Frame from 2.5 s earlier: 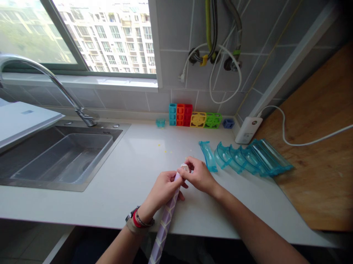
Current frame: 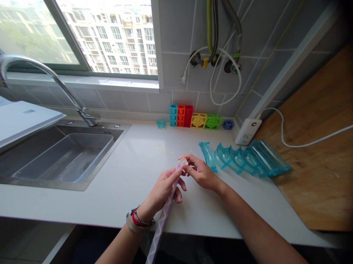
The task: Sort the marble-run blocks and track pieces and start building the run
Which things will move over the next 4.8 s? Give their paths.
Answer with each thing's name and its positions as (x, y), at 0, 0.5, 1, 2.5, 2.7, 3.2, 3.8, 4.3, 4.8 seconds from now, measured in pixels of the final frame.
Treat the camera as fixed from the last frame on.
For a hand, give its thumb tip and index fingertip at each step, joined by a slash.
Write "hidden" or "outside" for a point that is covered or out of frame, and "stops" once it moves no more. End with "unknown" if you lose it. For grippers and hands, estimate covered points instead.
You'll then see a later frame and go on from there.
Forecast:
left hand: (183, 167)/(186, 176) (188, 173)/(192, 180) (188, 173)/(189, 183) (188, 173)/(188, 180) (185, 170)/(185, 179) (184, 169)/(185, 177) (185, 176)/(186, 179) (187, 178)/(190, 181) (184, 184)/(193, 180)
right hand: (183, 166)/(178, 161) (183, 164)/(184, 171) (180, 168)/(184, 172) (184, 160)/(184, 165) (182, 164)/(181, 164) (183, 165)/(181, 159) (192, 167)/(179, 159) (188, 171)/(181, 164) (188, 168)/(184, 165)

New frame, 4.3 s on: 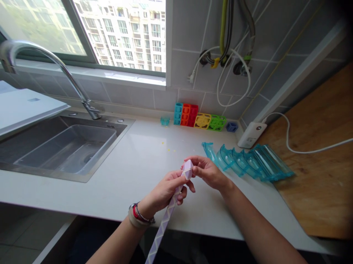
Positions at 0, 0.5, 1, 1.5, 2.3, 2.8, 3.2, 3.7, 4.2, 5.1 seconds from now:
left hand: (191, 177)/(193, 180) (188, 182)/(196, 179) (192, 184)/(198, 179) (194, 180)/(186, 167) (188, 172)/(182, 176) (189, 173)/(180, 177) (189, 171)/(185, 178) (188, 170)/(186, 179) (183, 166)/(181, 175) (190, 172)/(184, 180)
right hand: (193, 170)/(185, 162) (193, 167)/(188, 163) (186, 170)/(184, 165) (187, 165)/(184, 163) (190, 159)/(185, 159) (187, 164)/(187, 166) (188, 160)/(189, 171) (188, 159)/(184, 164) (189, 159)/(185, 163) (186, 162)/(188, 171)

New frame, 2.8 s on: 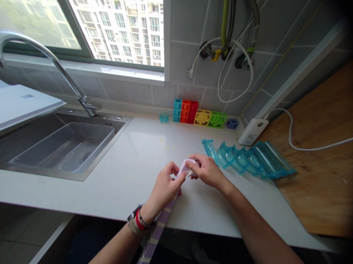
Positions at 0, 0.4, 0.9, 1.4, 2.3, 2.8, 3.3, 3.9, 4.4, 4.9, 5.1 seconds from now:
left hand: (188, 171)/(179, 175) (188, 169)/(184, 176) (188, 168)/(185, 177) (182, 164)/(180, 173) (189, 170)/(184, 178) (189, 171)/(184, 180) (190, 170)/(184, 180) (184, 165)/(182, 176) (189, 172)/(183, 180) (187, 170)/(183, 178) (182, 165)/(184, 169)
right hand: (186, 162)/(187, 164) (187, 158)/(188, 168) (188, 157)/(184, 162) (189, 156)/(184, 161) (185, 159)/(188, 169) (186, 160)/(189, 169) (186, 159)/(189, 168) (186, 158)/(187, 166) (185, 161)/(190, 169) (189, 157)/(188, 164) (191, 159)/(185, 154)

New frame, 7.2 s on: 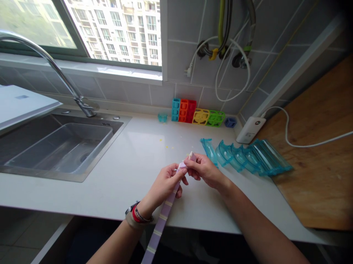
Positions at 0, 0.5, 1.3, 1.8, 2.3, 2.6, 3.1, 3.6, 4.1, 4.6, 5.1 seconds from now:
purple and white snake puzzle: (167, 205) (165, 205) (177, 209) (174, 210) (176, 211) (175, 210) (171, 210) (163, 212) (162, 208) stops
left hand: (188, 168)/(188, 175) (189, 176)/(193, 184) (196, 174)/(196, 176) (195, 176)/(193, 180) (197, 182)/(196, 189) (195, 177)/(197, 186) (190, 169)/(192, 174) (183, 168)/(183, 175) (185, 173)/(187, 177) (181, 170)/(189, 180) (183, 165)/(186, 172)
right hand: (184, 161)/(187, 167) (189, 168)/(189, 171) (184, 162)/(181, 164) (183, 168)/(178, 166) (186, 165)/(184, 167) (187, 171)/(183, 165) (183, 171)/(178, 161) (181, 168)/(176, 158) (188, 163)/(179, 157) (189, 162)/(178, 159) (185, 165)/(180, 158)

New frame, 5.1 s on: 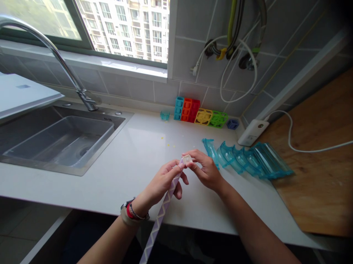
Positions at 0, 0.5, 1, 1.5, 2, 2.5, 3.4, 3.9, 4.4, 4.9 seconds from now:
left hand: (185, 164)/(188, 171) (188, 164)/(190, 171) (191, 167)/(193, 175) (184, 164)/(189, 173) (186, 165)/(191, 171) (185, 166)/(193, 171) (189, 168)/(191, 174) (188, 167)/(189, 175) (186, 163)/(189, 169) (189, 165)/(188, 169)
right hand: (187, 164)/(182, 157) (187, 164)/(185, 163) (189, 157)/(194, 170) (186, 167)/(185, 165) (189, 161)/(185, 157) (194, 162)/(183, 156) (191, 159)/(185, 157) (191, 156)/(187, 163) (188, 163)/(186, 157) (188, 158)/(187, 161)

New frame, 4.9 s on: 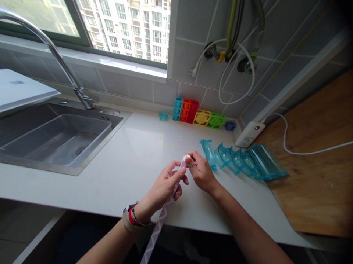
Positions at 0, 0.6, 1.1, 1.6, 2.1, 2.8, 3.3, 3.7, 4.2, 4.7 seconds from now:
left hand: (187, 166)/(186, 169) (186, 165)/(187, 173) (187, 167)/(190, 177) (187, 169)/(192, 177) (186, 166)/(188, 178) (190, 174)/(190, 183) (190, 172)/(189, 180) (190, 172)/(193, 181) (190, 171)/(195, 180) (190, 170)/(191, 183)
right hand: (186, 158)/(186, 162) (185, 164)/(184, 159) (188, 160)/(186, 158) (190, 156)/(186, 156) (187, 161)/(185, 149) (190, 168)/(187, 148) (185, 164)/(185, 159) (189, 162)/(186, 160) (194, 153)/(185, 152) (190, 163)/(186, 146)

